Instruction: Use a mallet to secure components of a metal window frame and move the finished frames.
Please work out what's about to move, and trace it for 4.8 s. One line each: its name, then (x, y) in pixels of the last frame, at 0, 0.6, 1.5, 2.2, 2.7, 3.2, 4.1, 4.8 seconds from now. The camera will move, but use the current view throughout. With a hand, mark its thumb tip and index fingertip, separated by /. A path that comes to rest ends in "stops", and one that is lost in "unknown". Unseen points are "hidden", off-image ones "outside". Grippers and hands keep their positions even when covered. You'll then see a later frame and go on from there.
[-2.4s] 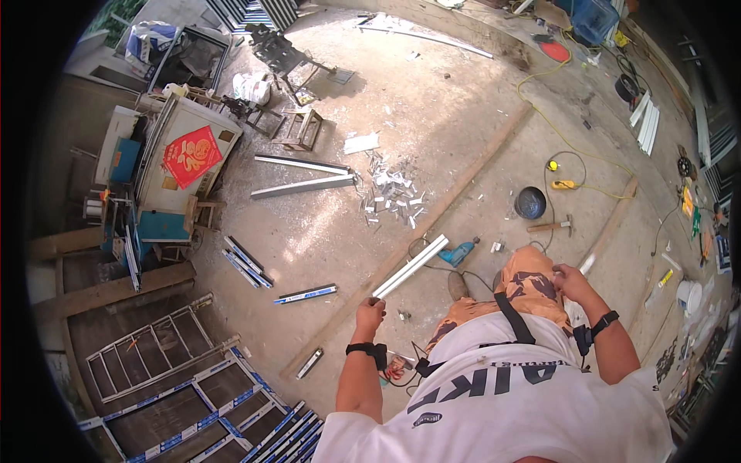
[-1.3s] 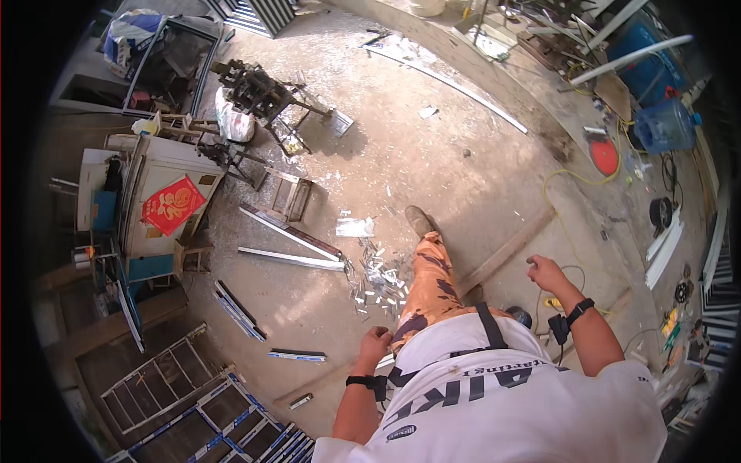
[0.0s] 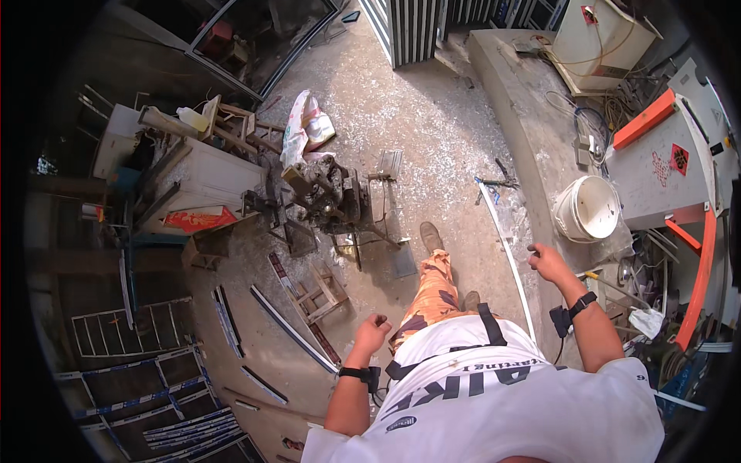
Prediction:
left hand: (388, 322)/(382, 320) (379, 158)/(374, 161) (345, 130)/(346, 139) (287, 79)/(289, 86) (240, 66)/(241, 71) (199, 75)/(198, 79) (171, 102)/(172, 105) (169, 115)/(170, 119)
right hand: (531, 259)/(531, 250) (497, 153)/(497, 148) (384, 37)/(383, 39) (279, 21)/(277, 25) (232, 42)/(229, 46) (183, 78)/(176, 86) (137, 120)/(130, 119) (132, 132)/(134, 130)

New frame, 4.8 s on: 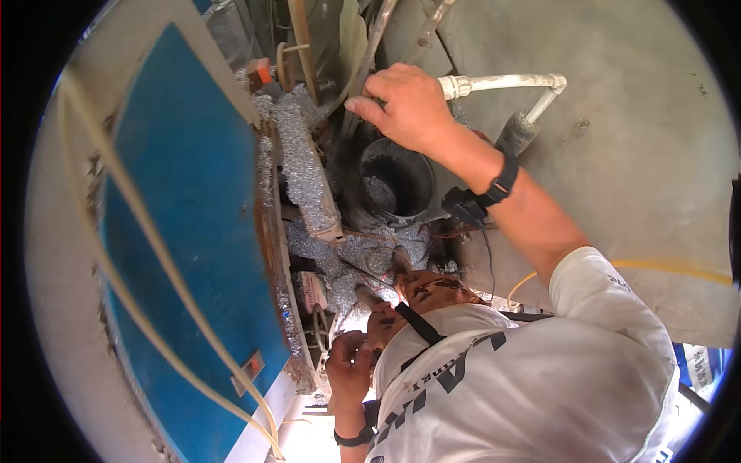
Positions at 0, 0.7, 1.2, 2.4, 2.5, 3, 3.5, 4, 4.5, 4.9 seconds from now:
metal faucet handle: (388, 87) (480, 86) (543, 126) (586, 137) (586, 135) (579, 129) (571, 130) (566, 113) (564, 115) (550, 105)
left hand: (366, 346)/(360, 336) (358, 315)/(353, 309) (366, 310)/(363, 305) (363, 318)/(355, 312) (363, 316)/(357, 311) (357, 320)/(357, 317) (356, 319)/(358, 315) (355, 315)/(356, 313) stops
right hand: (354, 107)/(378, 99) (467, 122)/(474, 73) (569, 171)/(521, 86) (584, 174)/(608, 153) (584, 174)/(610, 155) (585, 164)/(613, 154) (577, 171)/(604, 168) (586, 155)/(609, 156) (592, 154)/(611, 157) (585, 141)/(599, 144)

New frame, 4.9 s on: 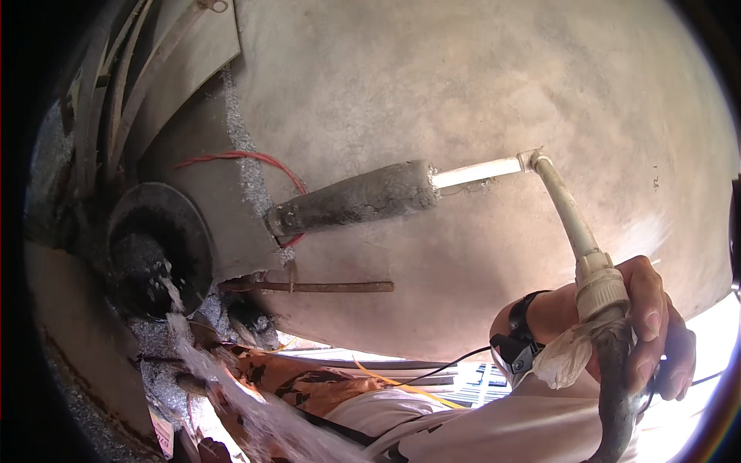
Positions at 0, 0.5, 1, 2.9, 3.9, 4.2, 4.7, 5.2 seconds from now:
grey and white metal window frame: hidden hidden hidden (463, 389) (463, 389) (463, 389) (458, 370) (464, 347)
metal faucet handle: (654, 376) (655, 392) hidden hidden hidden hidden hidden hidden
left hand: (221, 449)/(215, 444) (213, 451)/(217, 443) outside/(217, 460) outside (349, 443)/(339, 430) (380, 434)/(375, 423) (451, 382)/(456, 369) (449, 357)/(463, 345)
right hand: (646, 399)/(651, 391) (635, 406)/(649, 399) outside/(659, 433) outside outside (451, 459)/(452, 453) (461, 437)/(465, 429) (444, 429)/(443, 422)

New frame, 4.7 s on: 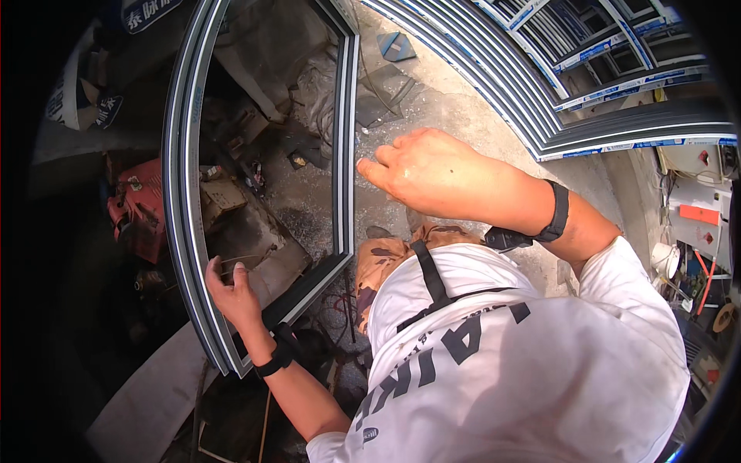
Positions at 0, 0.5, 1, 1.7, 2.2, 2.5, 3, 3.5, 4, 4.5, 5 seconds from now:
grey and white metal window frame: (232, 162) (204, 116) (240, 76) (324, 40) (310, 99) (342, 111) (513, 224) (681, 329) (693, 351) (678, 333) (576, 241)
left hand: (235, 268)/(214, 260) (216, 207)/(186, 202) (252, 213)/(216, 216) (312, 307)/(300, 283) (320, 208)/(305, 206) (361, 190)/(335, 186) (611, 291)/(553, 294) (699, 330)/(669, 359) (707, 320)/(679, 343) (693, 320)/(671, 334) (656, 347)/(638, 354)
right hand: (401, 186)/(375, 167) (421, 116)/(412, 95) (361, 48)/(343, 38) outside outside outside outside (565, 29)/(451, 216) (592, 401)/(635, 365) (636, 354)/(632, 342) (657, 276)/(622, 320)

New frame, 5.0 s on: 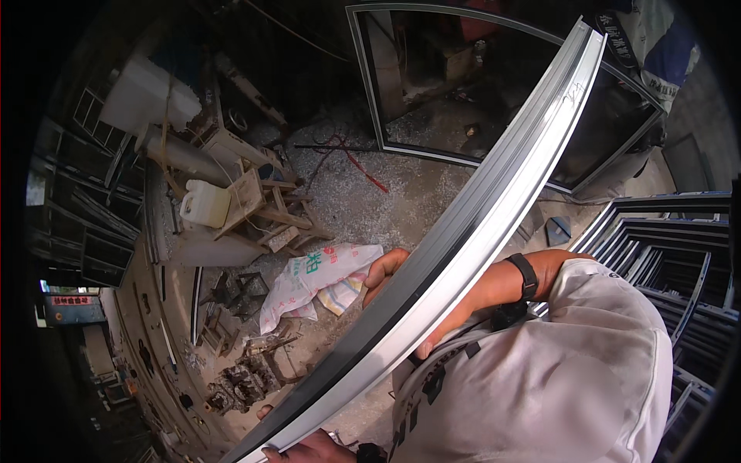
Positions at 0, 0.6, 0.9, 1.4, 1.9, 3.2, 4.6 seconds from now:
grey and white metal window frame: (463, 255) (574, 196) (587, 177) (602, 138) (599, 148) (615, 166) (519, 80)
grey and white metal window frame: (498, 87) (498, 87) (498, 87) (498, 87) (498, 87) (566, 154) (535, 20)
left hand: (264, 439)/(256, 413) (319, 246)/(302, 227) (337, 152)/(357, 129) (457, 61)/(456, 63) (465, 72)/(460, 73) (508, 91)/(504, 63) (446, 51)/(440, 53)
right hand: (431, 363)/(373, 317) (572, 217)/(532, 147) (598, 180)/(573, 123) (612, 127)/(592, 107) (601, 127)/(588, 116) (591, 153)/(576, 134) (644, 109)/(619, 92)

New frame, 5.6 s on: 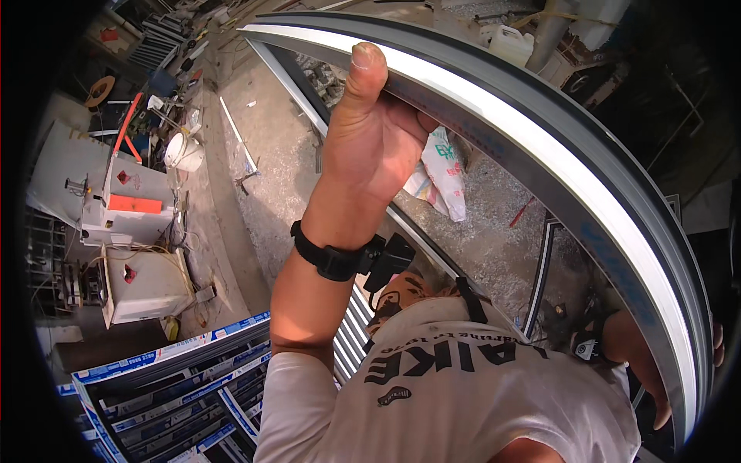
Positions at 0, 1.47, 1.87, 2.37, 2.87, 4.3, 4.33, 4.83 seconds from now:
grey and white metal window frame: (556, 150) (214, 24) (161, 28) (202, 10) outside outside outside outside
left hand: (354, 44)/(419, 37) (152, 48)/(173, 35) (148, 40)/(162, 30) (172, 17)/(188, 9) outside outside outside outside

